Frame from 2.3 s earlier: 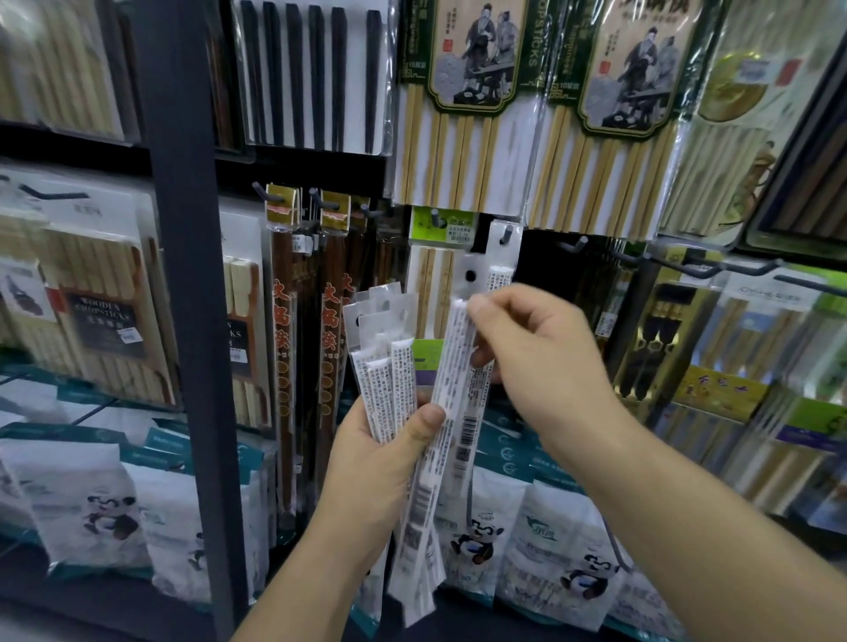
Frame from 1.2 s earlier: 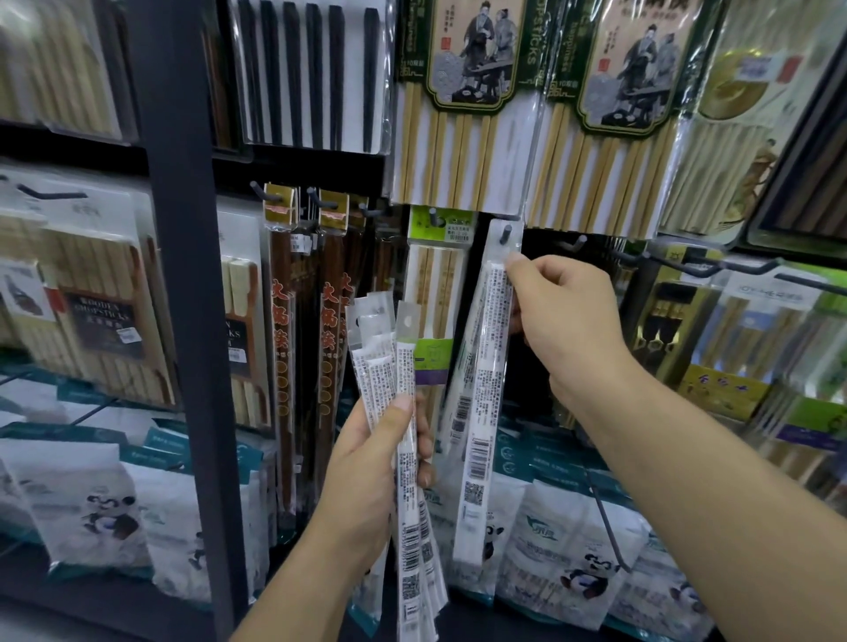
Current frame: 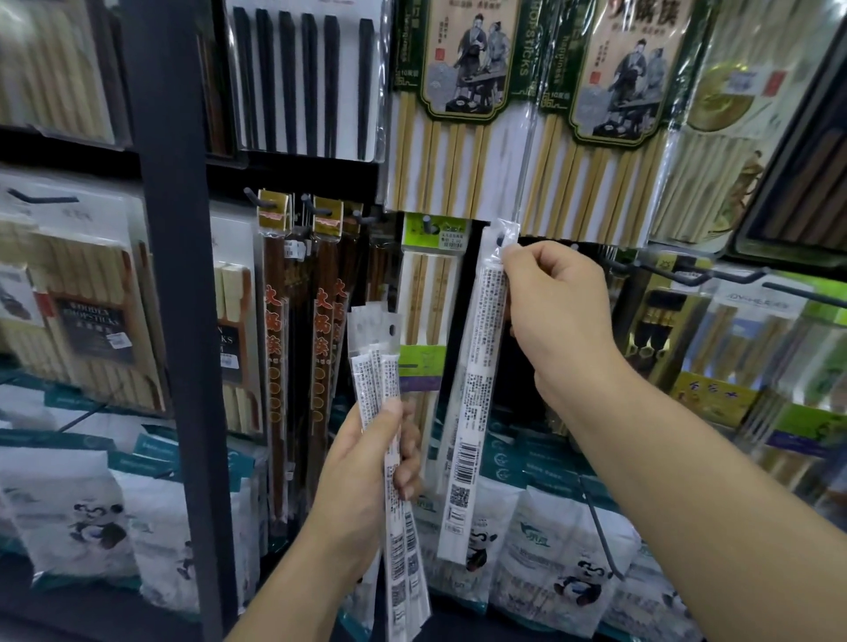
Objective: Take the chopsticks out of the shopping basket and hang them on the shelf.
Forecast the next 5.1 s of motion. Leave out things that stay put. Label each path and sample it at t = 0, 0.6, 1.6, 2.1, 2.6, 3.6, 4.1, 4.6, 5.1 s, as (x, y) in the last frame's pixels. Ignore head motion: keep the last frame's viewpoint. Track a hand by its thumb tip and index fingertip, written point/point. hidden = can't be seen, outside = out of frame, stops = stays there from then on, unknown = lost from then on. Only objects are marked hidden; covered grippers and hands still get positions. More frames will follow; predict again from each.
slim chopstick pack: (476, 394) (466, 356) hidden hidden hidden hidden hidden hidden hidden
slim chopstick pack: hidden (407, 469) (467, 393) (466, 365) hidden hidden hidden hidden hidden
slim chopstick pack: hidden hidden hidden (383, 478) (438, 411) (472, 392) (466, 377) hidden hidden
slim chopstick pack: hidden hidden hidden hidden hidden (398, 449) (431, 425) (466, 388) (470, 379)
left hand: (405, 394)/(412, 406) (417, 410)/(424, 395) (407, 406)/(405, 424) (396, 402)/(413, 426) (390, 398)/(419, 430) (404, 402)/(418, 406) (418, 404)/(437, 403) (395, 391)/(436, 418) (407, 407)/(419, 429)
right hand: (514, 246)/(509, 287) (480, 305)/(475, 341) (511, 250)/(505, 291) (428, 331)/(432, 353) (477, 279)/(467, 309) (507, 263)/(506, 305) (461, 317)/(455, 344) (513, 248)/(504, 284) (513, 271)/(507, 313)

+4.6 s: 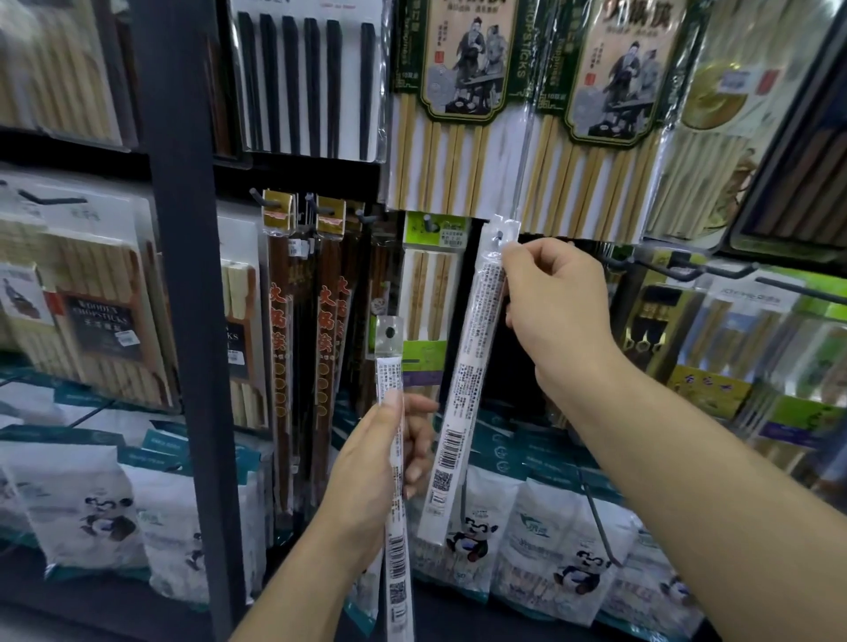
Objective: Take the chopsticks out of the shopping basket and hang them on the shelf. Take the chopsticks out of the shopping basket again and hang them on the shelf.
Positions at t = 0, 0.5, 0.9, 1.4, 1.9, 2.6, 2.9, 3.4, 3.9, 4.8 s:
slim chopstick pack: (394, 483) (400, 480) (464, 448) (471, 393) (478, 394) (478, 360) (479, 338) (483, 338) (478, 331) hidden
left hand: (398, 384)/(438, 411) (410, 399)/(421, 421) (476, 364)/(501, 373) (485, 303)/(502, 325) (481, 312)/(480, 317) (495, 281)/(500, 276) (489, 266)/(492, 273) (495, 290)/(479, 291) (443, 503)/(441, 487) outside
right hand: (511, 246)/(503, 280) (512, 268)/(506, 309) (498, 302)/(488, 337) (508, 246)/(502, 290) (512, 246)/(522, 290) (494, 303)/(496, 271) (496, 283)/(486, 267) (502, 313)/(503, 292) (524, 570)/(515, 575) outside

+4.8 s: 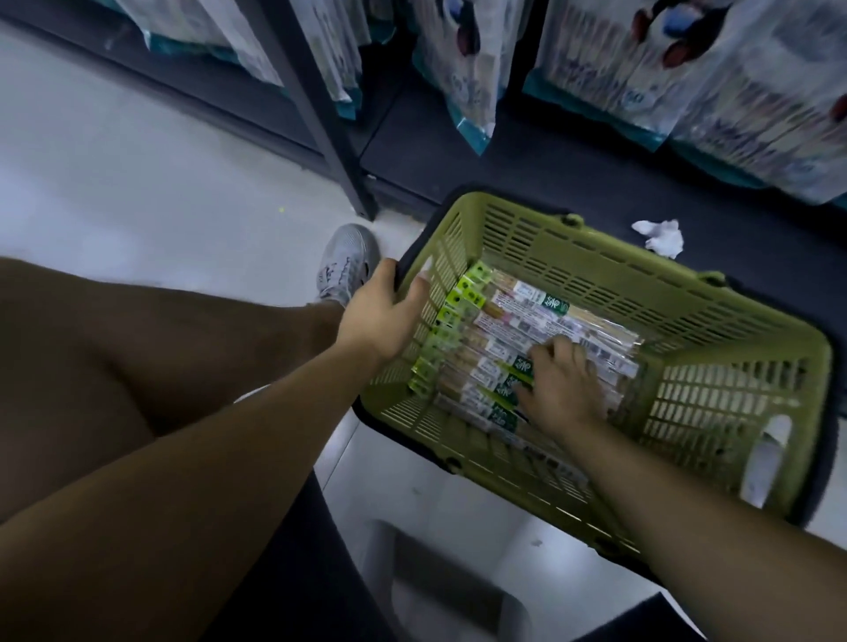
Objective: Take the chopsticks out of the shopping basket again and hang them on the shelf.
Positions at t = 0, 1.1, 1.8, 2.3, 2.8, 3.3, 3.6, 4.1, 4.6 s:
bunch of bamboo chopstick packs: (503, 404) (505, 421) (521, 372) (455, 319) (406, 283) (410, 278) (412, 275) (410, 277) (501, 269)
slim chopstick pack: (556, 307) (556, 307) (556, 307) (556, 307) (556, 307) (554, 308) (554, 320) (547, 325) (571, 263)
left hand: (425, 270)/(406, 293) (422, 268)/(408, 286) (404, 280)/(385, 263) (477, 271)/(473, 280) (427, 246)/(415, 263) (436, 245)/(420, 267) (435, 242)/(419, 263) (433, 242)/(423, 256) (560, 213)/(567, 210)
right hand: (515, 388)/(532, 358) (492, 429)/(503, 387) (506, 382)/(515, 376) (436, 352)/(442, 324) (542, 345)/(566, 304) (541, 335)/(555, 312) (540, 332)/(552, 313) (537, 330)/(539, 318) (547, 248)/(571, 224)

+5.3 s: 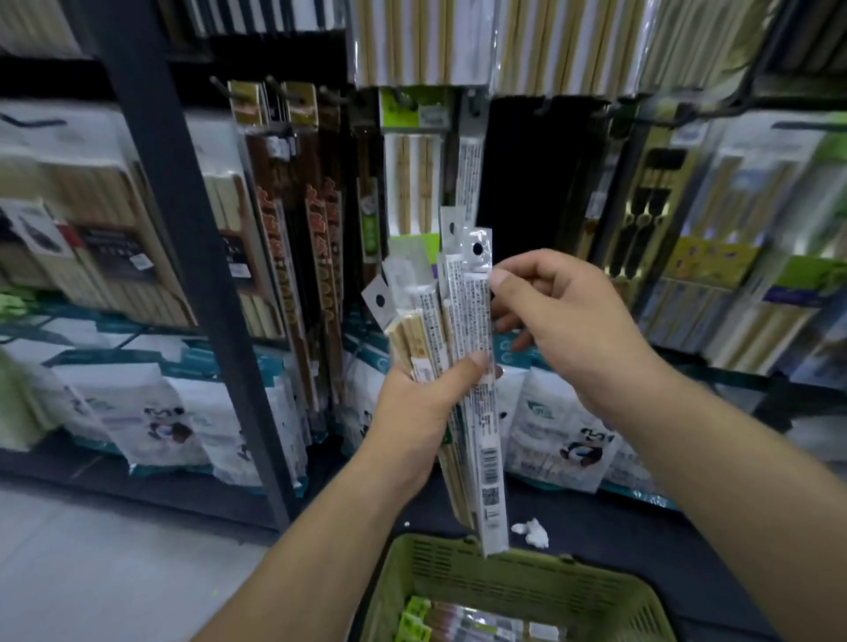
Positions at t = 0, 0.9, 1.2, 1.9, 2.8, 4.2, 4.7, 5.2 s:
bunch of bamboo chopstick packs: (437, 384) (394, 323) (400, 320) (402, 319) (390, 321) stops
slim chopstick pack: (484, 390) (455, 256) (460, 260) (467, 235) hidden hidden hidden hidden
slim chopstick pack: hidden (415, 305) (422, 296) (442, 307) (455, 262) (461, 254) (464, 253) (470, 248)
left hand: (480, 358)/(474, 335) (429, 277)/(418, 271) (433, 282)/(435, 280) (451, 293)/(443, 258) (427, 291)/(431, 274) (409, 285)/(414, 290) stops
right hand: (493, 271)/(488, 281) (482, 113)/(482, 156) (481, 131)/(491, 166) (437, 176)/(433, 207) (476, 113)/(482, 169) (475, 99)/(463, 141) (483, 109)/(472, 154) (488, 116)/(477, 158)

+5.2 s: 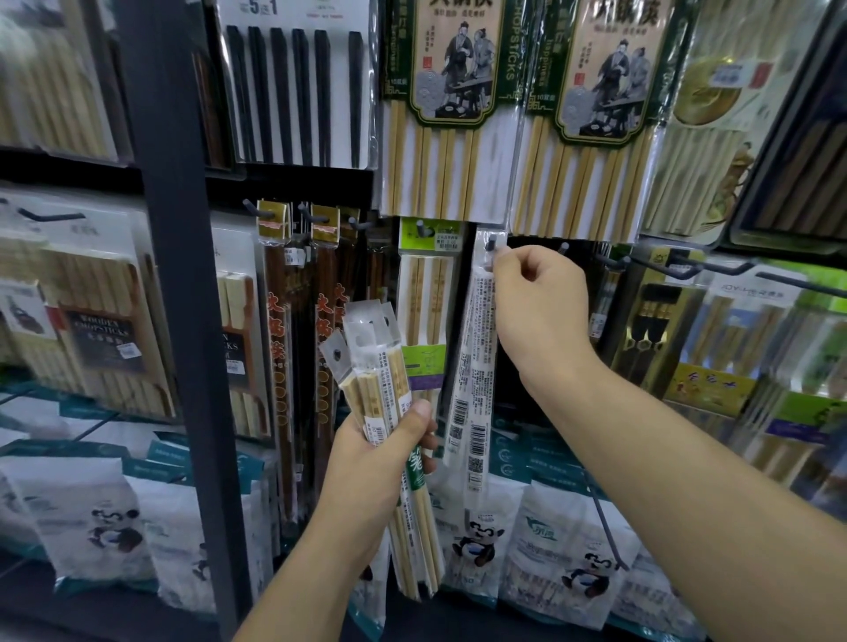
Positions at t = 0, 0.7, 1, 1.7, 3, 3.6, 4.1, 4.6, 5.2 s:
bunch of bamboo chopstick packs: (398, 447) (412, 462) (405, 461) (401, 461) (388, 466) (390, 472) (397, 471) (384, 460) (390, 475)
slim chopstick pack: (483, 371) (467, 359) hidden hidden hidden hidden hidden hidden hidden
slim chopstick pack with green label: hidden (434, 465) (450, 461) (467, 390) hidden hidden hidden hidden hidden
slim chopstick pack with green label: hidden hidden hidden (423, 466) (460, 405) (480, 389) (466, 364) hidden hidden
slim chopstick pack: hidden hidden hidden hidden hidden hidden (418, 476) (461, 390) (466, 388)
left hand: (426, 407)/(425, 410) (452, 423)/(448, 408) (432, 410)/(440, 404) (429, 411)/(433, 415) (423, 414)/(432, 425) (436, 419)/(429, 423) (453, 423)/(445, 415) (415, 392)/(409, 447) (389, 385)/(403, 423)
right hand: (504, 249)/(493, 286) (417, 332)/(418, 348) (462, 305)/(460, 326) (502, 257)/(493, 283) (492, 270)/(486, 312) (503, 256)/(505, 300) (416, 360)/(422, 387) (493, 265)/(487, 305) (499, 254)/(508, 300)

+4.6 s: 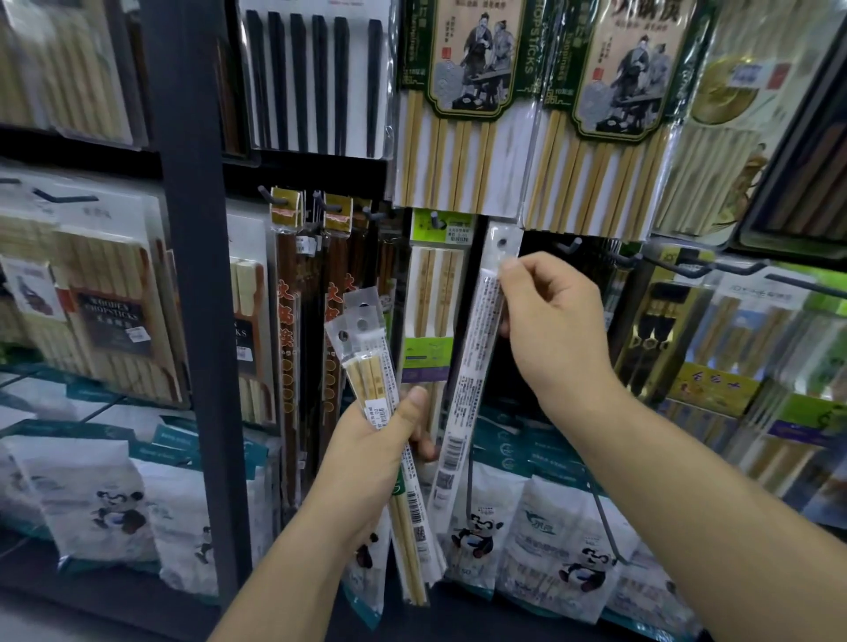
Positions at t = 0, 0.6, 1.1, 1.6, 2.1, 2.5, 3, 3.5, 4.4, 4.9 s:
bunch of bamboo chopstick packs: (392, 447) (397, 462) (407, 458) (411, 457) (407, 460) (400, 456) hidden hidden hidden hidden
slim chopstick pack: (470, 381) (474, 380) (472, 358) hidden hidden hidden hidden hidden hidden hidden
slim chopstick pack with green label: hidden hidden (404, 468) (441, 424) (474, 389) (479, 378) (478, 362) hidden hidden hidden
slim chopstick pack: hidden hidden hidden (415, 453) (413, 460) (407, 452) (425, 456) (467, 382) (476, 361) hidden
slim chopstick pack: hidden hidden hidden hidden hidden hidden (405, 456) (410, 473) (426, 443) (470, 381)
left hand: (425, 382)/(416, 436) (399, 374)/(410, 413) (417, 375)/(434, 391) (406, 375)/(448, 387) (406, 379)/(440, 405) (413, 378)/(439, 407) (437, 383)/(456, 413) (434, 397)/(466, 417) (434, 387)/(449, 407) (480, 302)/(492, 310)
right hand: (505, 258)/(497, 298) (511, 247)/(519, 293) (452, 316)/(458, 352) (477, 294)/(471, 328) (512, 241)/(508, 289) (516, 261)/(520, 304) (449, 329)/(446, 352) (502, 249)/(493, 282) (468, 313)/(464, 332) (503, 234)/(506, 282)

